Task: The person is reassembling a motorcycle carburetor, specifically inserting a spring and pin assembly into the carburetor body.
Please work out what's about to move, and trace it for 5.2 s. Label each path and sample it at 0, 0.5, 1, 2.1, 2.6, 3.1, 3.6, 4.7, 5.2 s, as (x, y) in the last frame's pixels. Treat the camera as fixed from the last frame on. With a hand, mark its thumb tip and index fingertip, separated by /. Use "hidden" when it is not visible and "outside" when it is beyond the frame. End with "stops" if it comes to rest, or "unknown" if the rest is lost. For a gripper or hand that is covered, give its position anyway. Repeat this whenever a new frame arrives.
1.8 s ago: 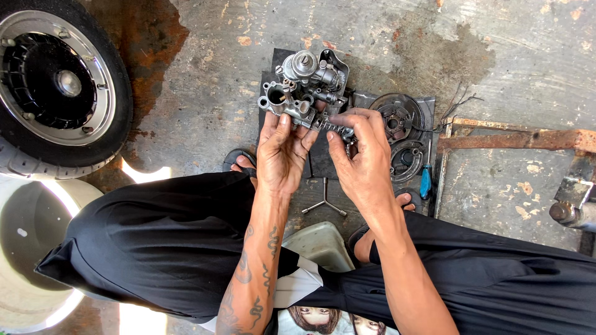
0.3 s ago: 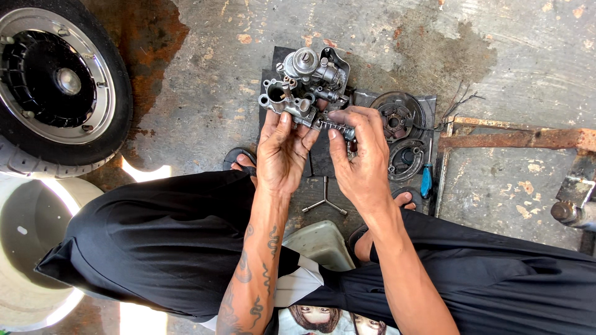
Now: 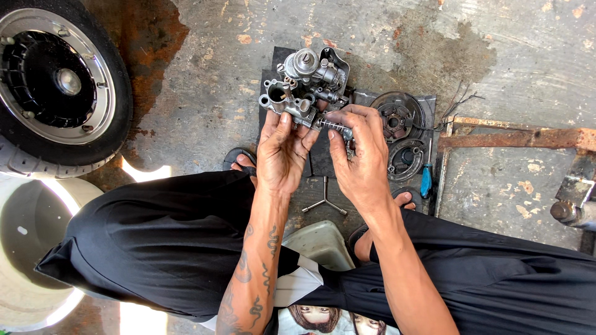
spring and pin assembly: (337, 128) (339, 127) (338, 132) (340, 132) (342, 135) (342, 128) (340, 130) (343, 138) (348, 144)
right hand: (334, 128)/(329, 114) (335, 126)/(335, 112) (327, 132)/(329, 119) (334, 134)/(335, 119) (346, 140)/(340, 105) (348, 129)/(342, 118) (349, 129)/(338, 120) (329, 136)/(337, 113) (364, 119)/(340, 125)

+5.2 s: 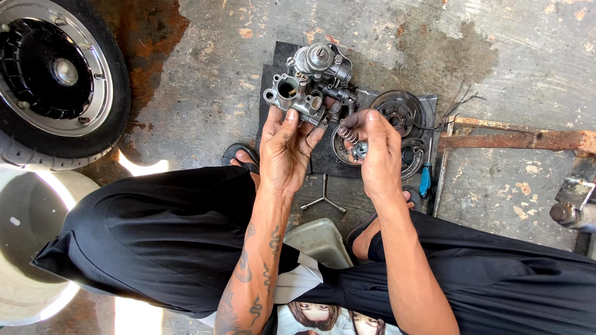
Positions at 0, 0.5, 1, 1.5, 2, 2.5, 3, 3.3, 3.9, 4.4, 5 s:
silver carburetor body: (308, 83) (312, 83) (316, 86) (317, 87) (314, 85) (316, 85) (311, 84) (311, 84) (316, 86) (316, 86) (325, 91)
spring and pin assembly: (353, 140) (353, 140) (351, 133) (342, 132) (351, 139) (360, 139) (355, 136) (355, 136) (347, 139) (347, 139) (350, 147)
left hand: (295, 112)/(293, 89) (298, 113)/(296, 87) (302, 115)/(299, 90) (304, 114)/(302, 91) (301, 113)/(298, 89) (302, 114)/(298, 90) (298, 113)/(295, 89) (299, 113)/(296, 88) (302, 114)/(299, 90) (303, 113)/(300, 92) (309, 116)/(307, 96)
right hand: (370, 115)/(345, 122) (361, 122)/(348, 123) (349, 129)/(345, 120) (353, 125)/(346, 120) (352, 125)/(345, 121) (358, 121)/(349, 118) (358, 124)/(340, 120) (353, 126)/(343, 121) (345, 129)/(346, 119) (345, 131)/(347, 121) (347, 137)/(349, 126)

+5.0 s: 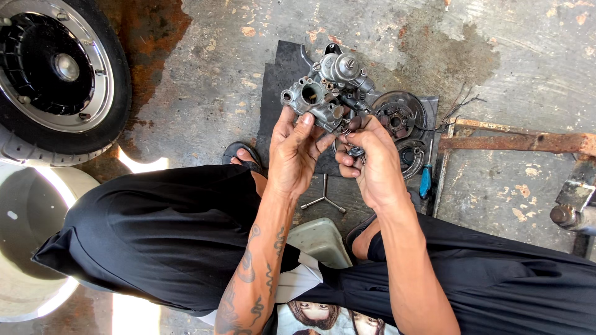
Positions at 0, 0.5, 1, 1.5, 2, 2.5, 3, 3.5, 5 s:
silver carburetor body: (328, 90) (331, 94) (320, 87) (312, 84) (318, 88) (316, 87) (320, 91) (322, 88) (305, 81)
spring and pin assembly: (352, 147) (356, 152) (351, 142) (350, 133) (357, 137) (354, 135) (347, 133) (347, 135) (337, 117)
left hand: (311, 115)/(309, 95) (311, 118)/(308, 89) (300, 117)/(301, 96) (298, 113)/(297, 90) (301, 112)/(298, 89) (298, 113)/(297, 89) (301, 114)/(300, 87) (305, 115)/(306, 93) (290, 108)/(291, 87)
right hand: (349, 136)/(351, 126) (349, 140)/(350, 132) (352, 128)/(353, 129) (339, 139)/(343, 123) (342, 131)/(345, 122) (339, 129)/(344, 121) (337, 131)/(343, 122) (335, 134)/(346, 119) (334, 130)/(343, 109)

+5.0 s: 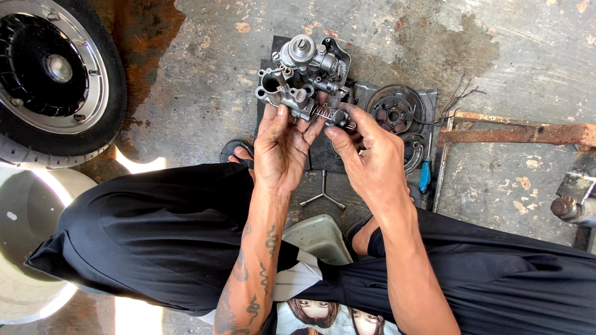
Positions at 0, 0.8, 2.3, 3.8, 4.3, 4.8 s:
right hand: (330, 129)/(339, 106) (333, 128)/(336, 114) (330, 125)/(345, 102) (327, 133)/(346, 116) stops

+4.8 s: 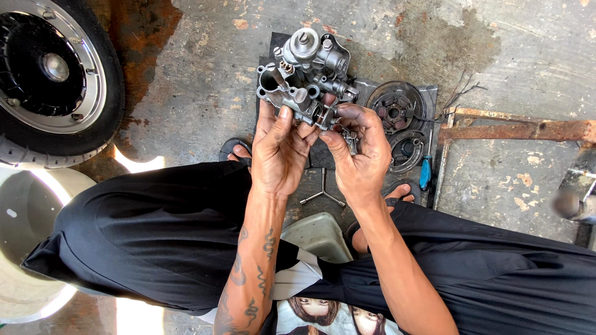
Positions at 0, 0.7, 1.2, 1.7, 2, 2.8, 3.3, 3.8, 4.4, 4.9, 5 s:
silver carburetor body: (304, 76) (309, 83) (301, 83) (301, 86) (297, 86) (292, 89) (291, 88) (303, 97) (288, 93) (366, 104) (367, 102)
spring and pin assembly: (328, 118) (336, 126) (324, 122) (326, 122) (320, 126) (312, 129) (308, 130) (314, 136) (299, 121) (368, 132) (372, 132)
blue-handled screwdriver: (426, 166) (426, 166) (426, 166) (426, 166) (426, 166) (426, 166) (426, 166) (426, 166) (426, 166) (439, 162) (434, 160)
left hand: (289, 109)/(282, 78) (290, 116)/(271, 80) (291, 121)/(268, 91) (291, 123)/(268, 94) (289, 124)/(264, 96) (304, 126)/(268, 96) (296, 121)/(272, 94) (304, 124)/(287, 99) (293, 114)/(278, 90) (364, 120)/(343, 103) (368, 122)/(350, 100)
right hand: (325, 131)/(343, 112) (332, 135)/(349, 115) (324, 135)/(340, 113) (323, 133)/(338, 114) (317, 137)/(335, 120) (307, 141)/(325, 123) (311, 142)/(327, 120) (323, 133)/(322, 125) (380, 134)/(375, 139) (419, 174)/(436, 162) (416, 174)/(429, 168)

